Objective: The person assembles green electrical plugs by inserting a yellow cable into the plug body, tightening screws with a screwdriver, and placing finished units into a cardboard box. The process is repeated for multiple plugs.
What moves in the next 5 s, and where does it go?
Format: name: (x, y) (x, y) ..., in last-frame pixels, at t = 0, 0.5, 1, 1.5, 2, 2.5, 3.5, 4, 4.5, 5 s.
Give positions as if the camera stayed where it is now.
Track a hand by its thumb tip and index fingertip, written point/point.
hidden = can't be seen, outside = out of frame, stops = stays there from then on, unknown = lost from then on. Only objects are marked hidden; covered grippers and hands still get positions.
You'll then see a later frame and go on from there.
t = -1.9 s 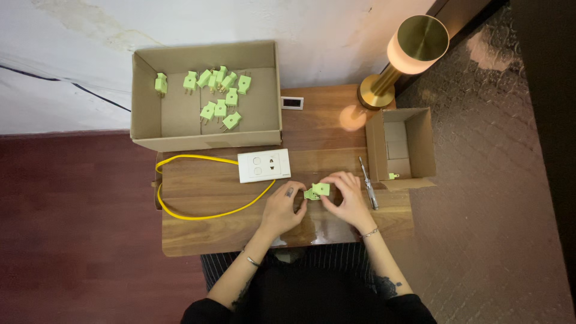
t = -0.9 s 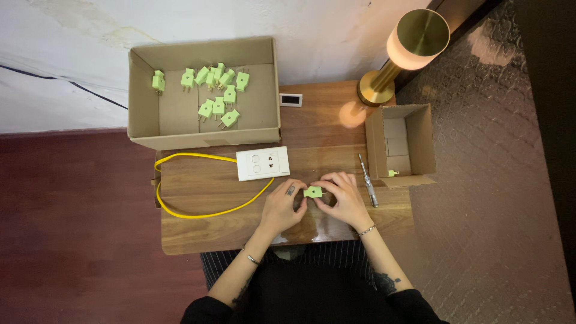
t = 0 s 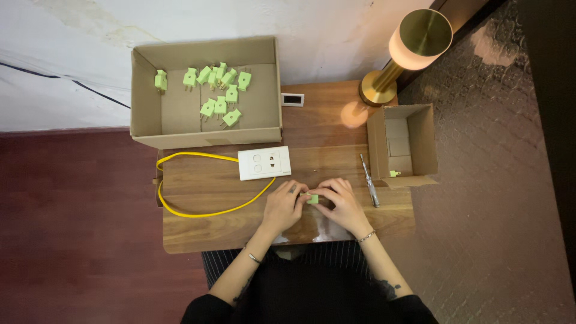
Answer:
left hand: (309, 196)/(307, 193) (312, 199)/(309, 194) (311, 199)/(311, 200) (312, 208)/(308, 209) (308, 199)/(309, 198) (309, 187)/(307, 184) (308, 185)/(304, 186) (313, 191)/(307, 190) (311, 195)/(306, 194) (310, 200)/(308, 193)
right hand: (314, 204)/(313, 194) (320, 198)/(318, 194) (331, 199)/(324, 188) (340, 196)/(330, 188) (321, 200)/(319, 184) (318, 200)/(319, 190) (321, 203)/(322, 188) (318, 200)/(319, 186) stops

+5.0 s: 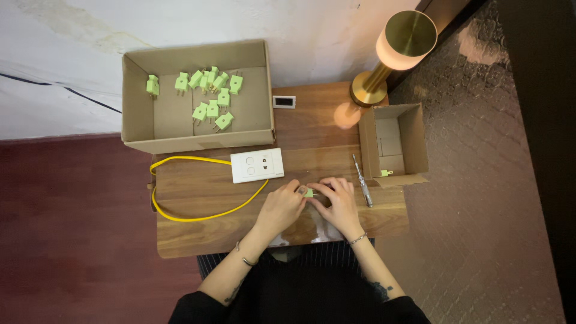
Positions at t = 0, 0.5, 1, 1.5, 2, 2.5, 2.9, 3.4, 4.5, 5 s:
green electrical plug: (308, 193) (308, 193) (308, 192) (307, 191) (308, 191) (308, 191) (308, 191) (308, 192) (295, 188) (298, 191)
tiny metal screw: (308, 171) (308, 171) (308, 171) (308, 171) (308, 171) (308, 171) (308, 171) (308, 171) hidden (299, 192)
left hand: (304, 201)/(301, 194) (303, 205)/(303, 196) (301, 201)/(302, 195) (301, 199)/(303, 193) (302, 198)/(302, 195) (300, 199)/(303, 194) (301, 200)/(305, 192) (306, 201)/(308, 193) (288, 185)/(293, 188) (293, 188)/(300, 191)
right hand: (310, 200)/(310, 187) (309, 200)/(311, 187) (309, 199)/(309, 186) (309, 199)/(310, 187) (309, 199)/(309, 186) (309, 198)/(310, 186) (309, 198)/(310, 186) (311, 198)/(309, 186) (309, 175)/(311, 173) (300, 198)/(300, 194)

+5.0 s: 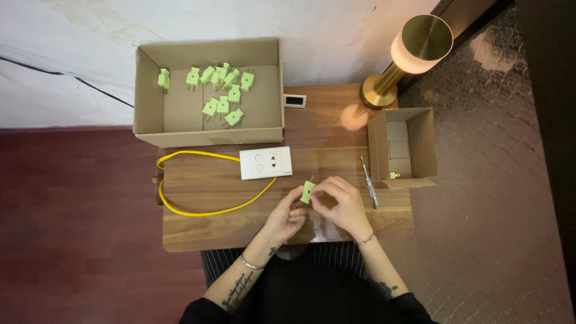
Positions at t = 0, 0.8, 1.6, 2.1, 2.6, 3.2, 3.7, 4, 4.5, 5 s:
clear-handled screwdriver: (370, 183) (370, 183) (370, 183) (370, 182) (346, 198) (339, 200) (340, 202) (339, 203) (338, 208) (335, 206)
left hand: (302, 189)/(309, 192) (305, 188)/(312, 191) (319, 202)/(316, 195) (311, 196)/(311, 189) (309, 193)/(307, 188) (307, 193)/(306, 189) (309, 196)/(307, 191) stops
right hand: (311, 199)/(312, 195) (313, 196)/(313, 193) (320, 196)/(321, 180) (367, 195)/(377, 193) (355, 206)/(353, 199) (357, 208)/(341, 202) (356, 207)/(341, 204) (355, 211)/(339, 206) (339, 212)/(338, 208) (339, 215)/(345, 212)

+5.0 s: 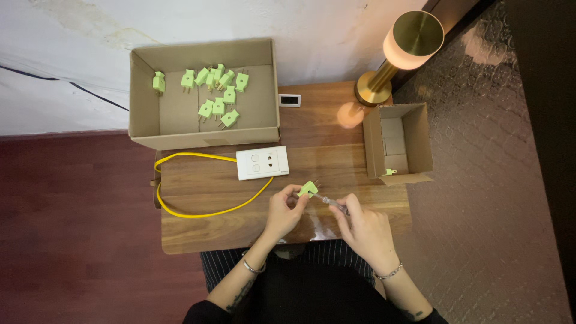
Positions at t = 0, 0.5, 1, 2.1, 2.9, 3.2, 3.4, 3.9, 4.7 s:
right hand: (335, 212)/(342, 208) (324, 206)/(327, 210) (330, 203)/(326, 197) (326, 207)/(328, 197) (334, 203)/(332, 199) (335, 203)/(340, 199) (333, 203)/(336, 193) (336, 202)/(336, 197) (336, 207)/(336, 202)

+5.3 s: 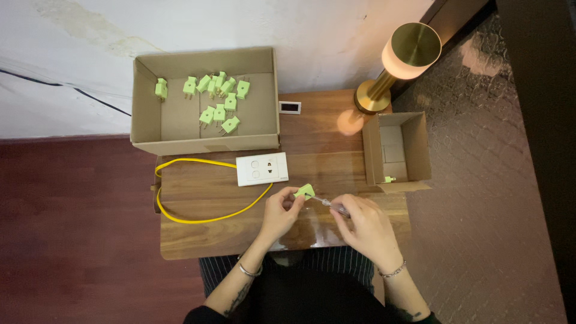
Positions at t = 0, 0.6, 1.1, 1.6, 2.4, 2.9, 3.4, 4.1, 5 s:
green electrical plug: (305, 192) (306, 193) (308, 193) (308, 192) (313, 196) (315, 198) (314, 197) (308, 195) hidden
clear-handled screwdriver: (330, 204) (331, 204) (330, 207) (329, 203) (333, 200) (332, 202) (332, 201) (347, 189) (352, 194)
left hand: (302, 198)/(303, 192) (302, 198)/(304, 194) (302, 197)/(305, 193) (303, 196)/(306, 192) (308, 200)/(311, 194) (311, 202)/(314, 196) (310, 201)/(313, 195) (305, 199)/(307, 194) (404, 165)/(409, 161)
right hand: (333, 214)/(333, 209) (332, 209)/(337, 207) (330, 213)/(332, 210) (326, 207)/(335, 207) (333, 204)/(330, 199) (326, 204)/(330, 200) (326, 202)/(331, 199) (347, 195)/(353, 195) (349, 206)/(356, 199)

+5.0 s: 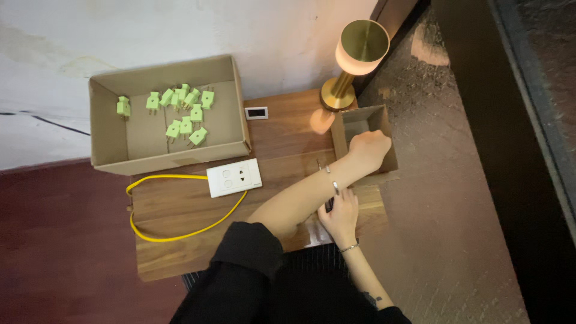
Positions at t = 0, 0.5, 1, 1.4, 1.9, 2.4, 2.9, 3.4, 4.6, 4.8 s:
green electrical plug: (198, 136) (198, 136) (198, 136) (198, 136) (201, 134) (205, 132) (210, 128) (278, 190) (278, 201) (277, 203)
left hand: (372, 155)/(376, 152) (373, 162)/(375, 160) (374, 163)/(373, 158) (378, 164)/(374, 161) (203, 119)/(203, 119) (199, 135)/(198, 133) (221, 140)/(211, 121) (274, 186)/(274, 188) (283, 212)/(277, 190) (282, 211)/(278, 194)
right hand: (324, 203)/(329, 195) (317, 203)/(326, 192) (320, 203)/(324, 194) (322, 201)/(326, 195) (320, 201)/(325, 202) (321, 199)/(326, 200) (322, 200)/(326, 196) (286, 204)/(291, 182) (285, 197)/(283, 197) (288, 196)/(282, 191)

